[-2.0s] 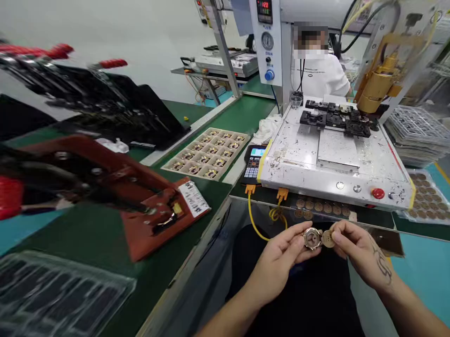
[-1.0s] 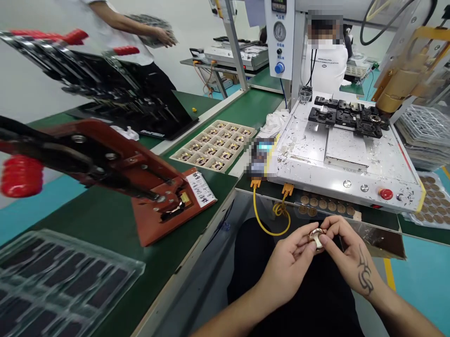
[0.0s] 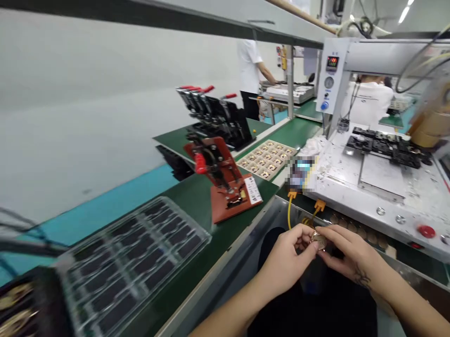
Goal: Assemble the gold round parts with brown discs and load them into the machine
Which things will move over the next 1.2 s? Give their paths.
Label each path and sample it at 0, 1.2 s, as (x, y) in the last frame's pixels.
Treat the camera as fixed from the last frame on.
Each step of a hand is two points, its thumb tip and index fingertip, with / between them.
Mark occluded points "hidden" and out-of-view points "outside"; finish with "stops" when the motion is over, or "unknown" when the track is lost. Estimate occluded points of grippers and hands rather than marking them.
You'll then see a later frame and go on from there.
gold round watch case: (319, 242) (244, 192)
brown disc: (319, 242) (244, 192)
left hand: (323, 246)/(323, 245) (237, 205)/(238, 199)
right hand: (325, 252)/(314, 233) (243, 197)/(243, 191)

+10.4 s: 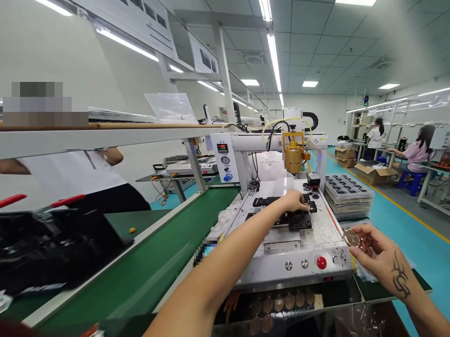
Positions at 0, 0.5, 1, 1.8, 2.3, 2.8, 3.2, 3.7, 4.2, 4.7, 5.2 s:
gold round watch case: (306, 205) (306, 203) (306, 203) (292, 189) (241, 235) (223, 264) (253, 311) (268, 328) (268, 330) (268, 332) (290, 327)
gold round watch case: (352, 238) (329, 204) (322, 196) (307, 204) (303, 206) (303, 205) (297, 208) stops
left hand: (311, 209)/(304, 206) (308, 209)/(303, 206) (310, 211)/(302, 208) (295, 196)/(294, 190) (246, 242)/(247, 228) (226, 274)/(229, 253) (257, 323)/(260, 295) outside/(273, 317) outside/(273, 320) outside/(273, 321) outside/(293, 316)
right hand: (349, 245)/(349, 231) (325, 208)/(328, 203) (324, 201)/(326, 197) (306, 208)/(308, 203) (305, 209)/(305, 207) (300, 208)/(304, 207) (332, 231)/(333, 231) (342, 256)/(345, 252) (341, 257)/(344, 250) (340, 257)/(344, 251) (345, 254)/(348, 249)

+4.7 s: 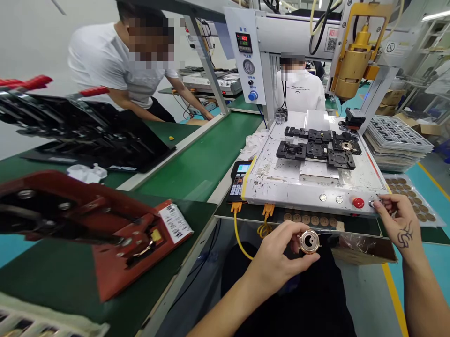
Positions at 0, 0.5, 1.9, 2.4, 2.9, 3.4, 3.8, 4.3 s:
gold round watch case: (309, 242) (319, 239) (285, 242) (289, 240) (290, 239) (294, 249) (291, 256) (292, 262)
brown disc: hidden hidden hidden hidden hidden (317, 246) (311, 254) (295, 263)
left hand: (315, 255)/(311, 235) (320, 249)/(320, 232) (286, 254)/(288, 239) (290, 252)/(295, 239) (292, 249)/(292, 238) (303, 261)/(295, 241) (288, 256)/(295, 241) (286, 262)/(296, 243)
right hand: (376, 202)/(380, 198) (381, 201)/(384, 197) (299, 229)/(291, 225) (296, 230)/(290, 226) (306, 251)/(301, 252) (316, 244)/(319, 246) (312, 247)/(316, 257) (299, 255)/(305, 265)

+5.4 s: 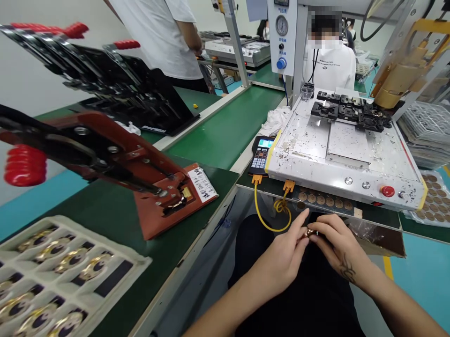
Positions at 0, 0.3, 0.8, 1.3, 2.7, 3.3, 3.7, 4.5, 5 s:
gold round watch case: (174, 203) (174, 203) (174, 203) hidden outside hidden hidden outside outside
gold round watch case: (310, 232) (306, 226) (294, 232) (260, 207) (171, 201) (163, 206) (170, 205) stops
brown disc: (311, 231) (306, 225) (294, 231) (258, 207) (170, 201) hidden hidden hidden hidden
gold round watch case: (94, 267) (94, 267) (94, 267) (94, 267) (94, 267) (94, 267) (94, 267) (94, 267) outside
red-handled press lever: (25, 166) (25, 166) (25, 166) outside outside stops
left hand: (311, 239)/(311, 210) (310, 232)/(307, 225) (297, 232)/(297, 236) (66, 177)/(77, 186) outside unknown
right hand: (315, 235)/(309, 231) (310, 225)/(313, 230) (298, 244)/(290, 222) (261, 221)/(254, 205) (172, 208)/(159, 202) (160, 210)/(157, 211) unknown

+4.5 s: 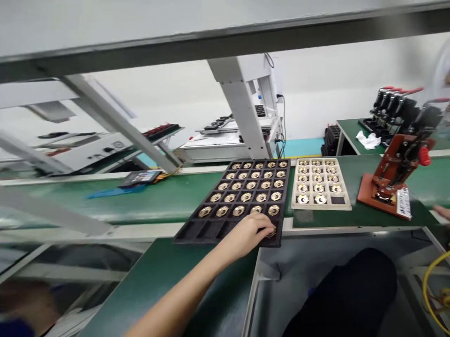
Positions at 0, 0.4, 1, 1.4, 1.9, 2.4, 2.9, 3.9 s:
gold round watch case: (320, 199) (318, 197) outside outside hidden hidden hidden hidden
left hand: (275, 227)/(278, 232) (321, 200)/(314, 200) outside unknown

